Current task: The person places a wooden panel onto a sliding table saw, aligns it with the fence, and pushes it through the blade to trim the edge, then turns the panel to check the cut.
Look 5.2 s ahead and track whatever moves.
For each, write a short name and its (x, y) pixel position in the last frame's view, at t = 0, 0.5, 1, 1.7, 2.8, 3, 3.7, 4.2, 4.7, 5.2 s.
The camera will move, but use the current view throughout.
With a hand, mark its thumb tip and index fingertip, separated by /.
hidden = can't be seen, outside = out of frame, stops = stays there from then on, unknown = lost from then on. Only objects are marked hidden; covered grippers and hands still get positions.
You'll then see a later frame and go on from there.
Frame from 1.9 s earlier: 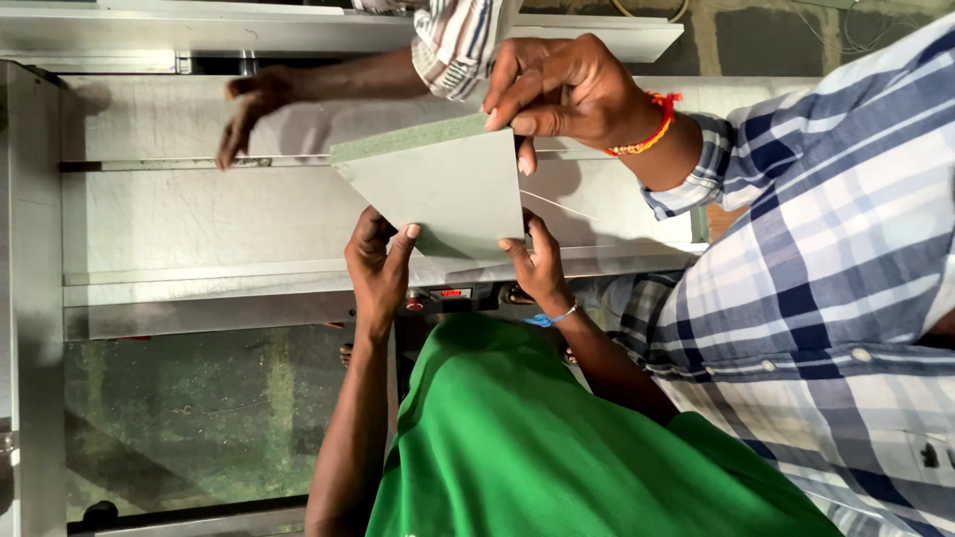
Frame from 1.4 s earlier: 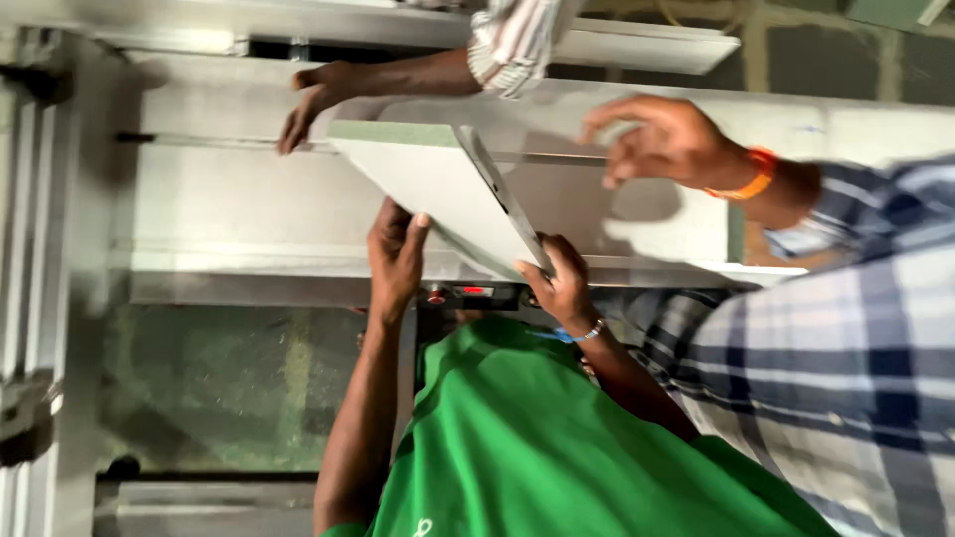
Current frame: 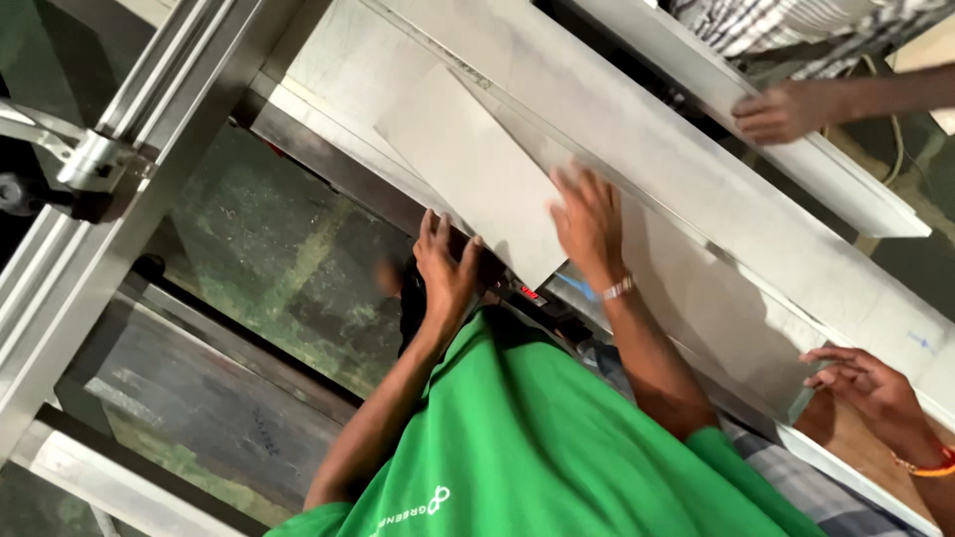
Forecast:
light grey laminated wooden panel: (477, 176) (477, 67) outside outside outside outside outside outside stops
aluminium sliding saw table with crosscut fence: (575, 186) (575, 186) (575, 186) (575, 186) (575, 186) (575, 186) (575, 186) (487, 106) (477, 99) (477, 101)
left hand: (478, 239)/(444, 216) (508, 165)/(449, 120) (499, 87)/(446, 28) outside (453, 118)/(417, 76) (481, 92)/(432, 46) (386, 90)/(357, 37) (212, 110)/(111, 80) (205, 111)/(109, 82) (203, 114)/(109, 84)
right hand: (550, 209)/(558, 177) (535, 183)/(520, 170) (520, 77)/(505, 63) (507, 125)/(496, 101) (508, 134)/(495, 116) (519, 102)/(506, 88) (477, 64)/(455, 48) (452, 54)/(430, 41) stops

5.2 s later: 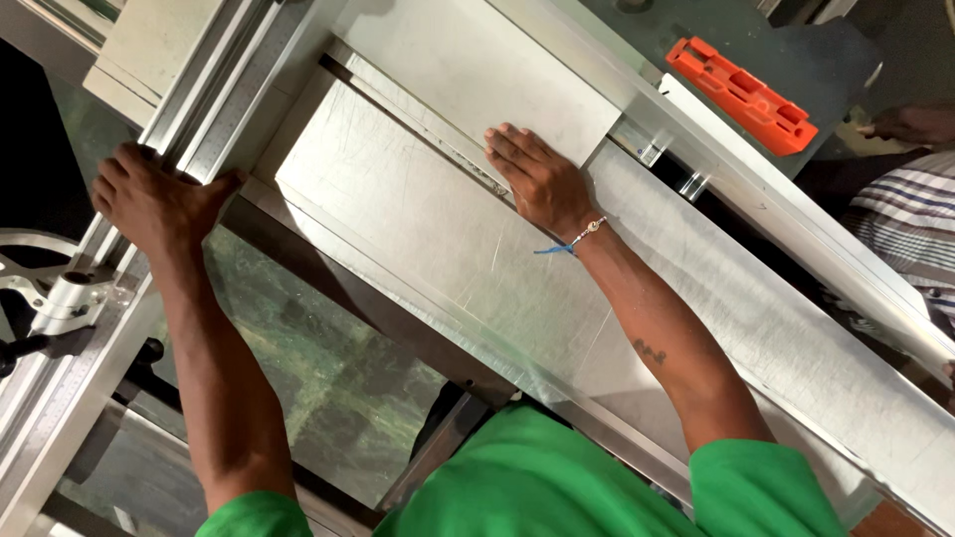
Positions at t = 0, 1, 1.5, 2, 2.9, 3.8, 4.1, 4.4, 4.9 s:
light grey laminated wooden panel: (480, 75) (476, 71) (478, 72) (476, 74) (475, 64) (478, 240) (507, 286) (511, 309) (483, 349)
aluminium sliding saw table with crosscut fence: (534, 268) (537, 266) (542, 271) (536, 270) (536, 258) (589, 289) (599, 322) (606, 353) outside
left hand: (236, 184)/(138, 158) (236, 178)/(146, 160) (236, 177)/(145, 155) (239, 176)/(148, 154) (215, 155)/(140, 132) (219, 153)/(152, 134) (217, 158)/(153, 122) (214, 184)/(148, 177) (485, 451)/(449, 414)
right hand: (508, 162)/(485, 146) (507, 162)/(487, 143) (506, 161)/(486, 143) (505, 164)/(485, 148) (508, 154)/(480, 134) (486, 340)/(466, 311) (507, 406)/(541, 349) (544, 428)/(613, 364) (539, 438)/(547, 416)

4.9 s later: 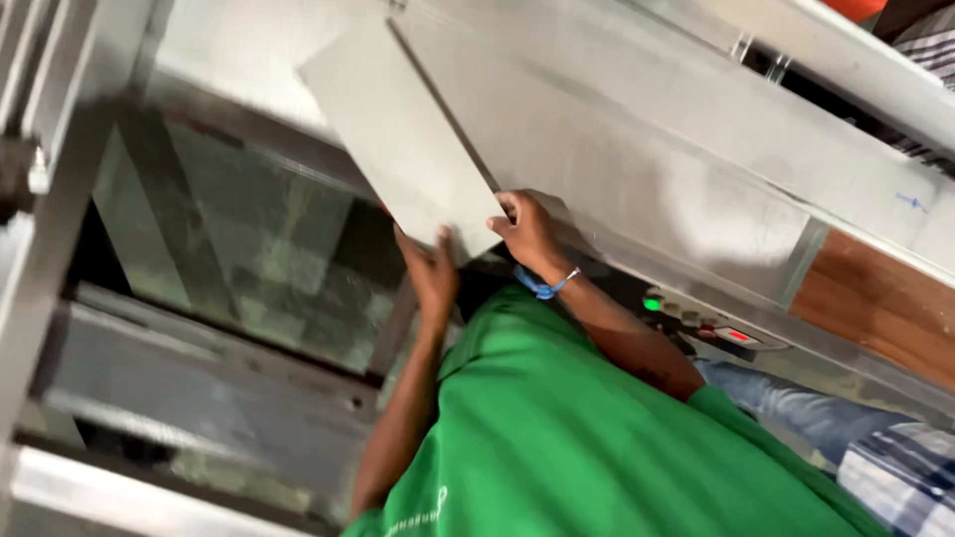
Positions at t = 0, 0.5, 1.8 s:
light grey laminated wooden panel: (406, 142) (500, 244) (872, 532)
left hand: (440, 234)/(400, 222) (506, 339)/(488, 328) (777, 484)/(779, 503)
right hand: (492, 221)/(494, 204) (597, 354)/(582, 336) outside

